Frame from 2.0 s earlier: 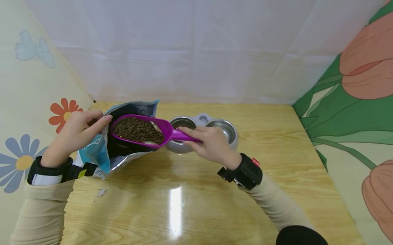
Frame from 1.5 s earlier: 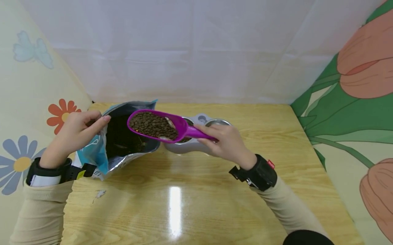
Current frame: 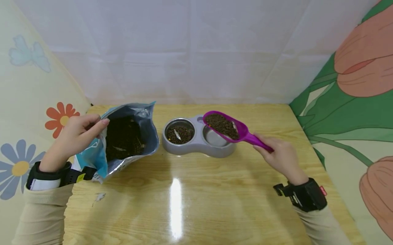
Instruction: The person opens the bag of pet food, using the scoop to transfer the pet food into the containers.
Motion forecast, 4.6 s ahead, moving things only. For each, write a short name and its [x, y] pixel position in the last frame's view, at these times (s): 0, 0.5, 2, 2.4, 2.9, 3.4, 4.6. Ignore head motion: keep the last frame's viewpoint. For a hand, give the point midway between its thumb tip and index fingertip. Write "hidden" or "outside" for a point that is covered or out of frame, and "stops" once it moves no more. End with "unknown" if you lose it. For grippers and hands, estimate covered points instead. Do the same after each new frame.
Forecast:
purple plastic scoop: [233, 129] [236, 134] [235, 127] [237, 122] [242, 125] [237, 133] [245, 133]
right hand: [263, 141] [265, 143] [261, 121] [261, 119] [266, 123] [265, 137] [266, 151]

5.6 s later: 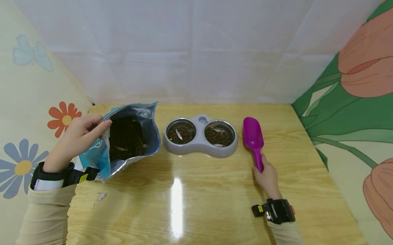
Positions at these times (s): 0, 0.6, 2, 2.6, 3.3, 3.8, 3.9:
blue and silver pet food bag: [121, 142] [121, 141] [121, 141] [121, 141] [122, 142] [127, 140] [129, 139]
left hand: [115, 130] [115, 130] [116, 130] [117, 131] [119, 130] [115, 122] [114, 121]
right hand: [268, 160] [265, 161] [202, 141] [165, 156] [167, 154] [179, 137] [181, 133]

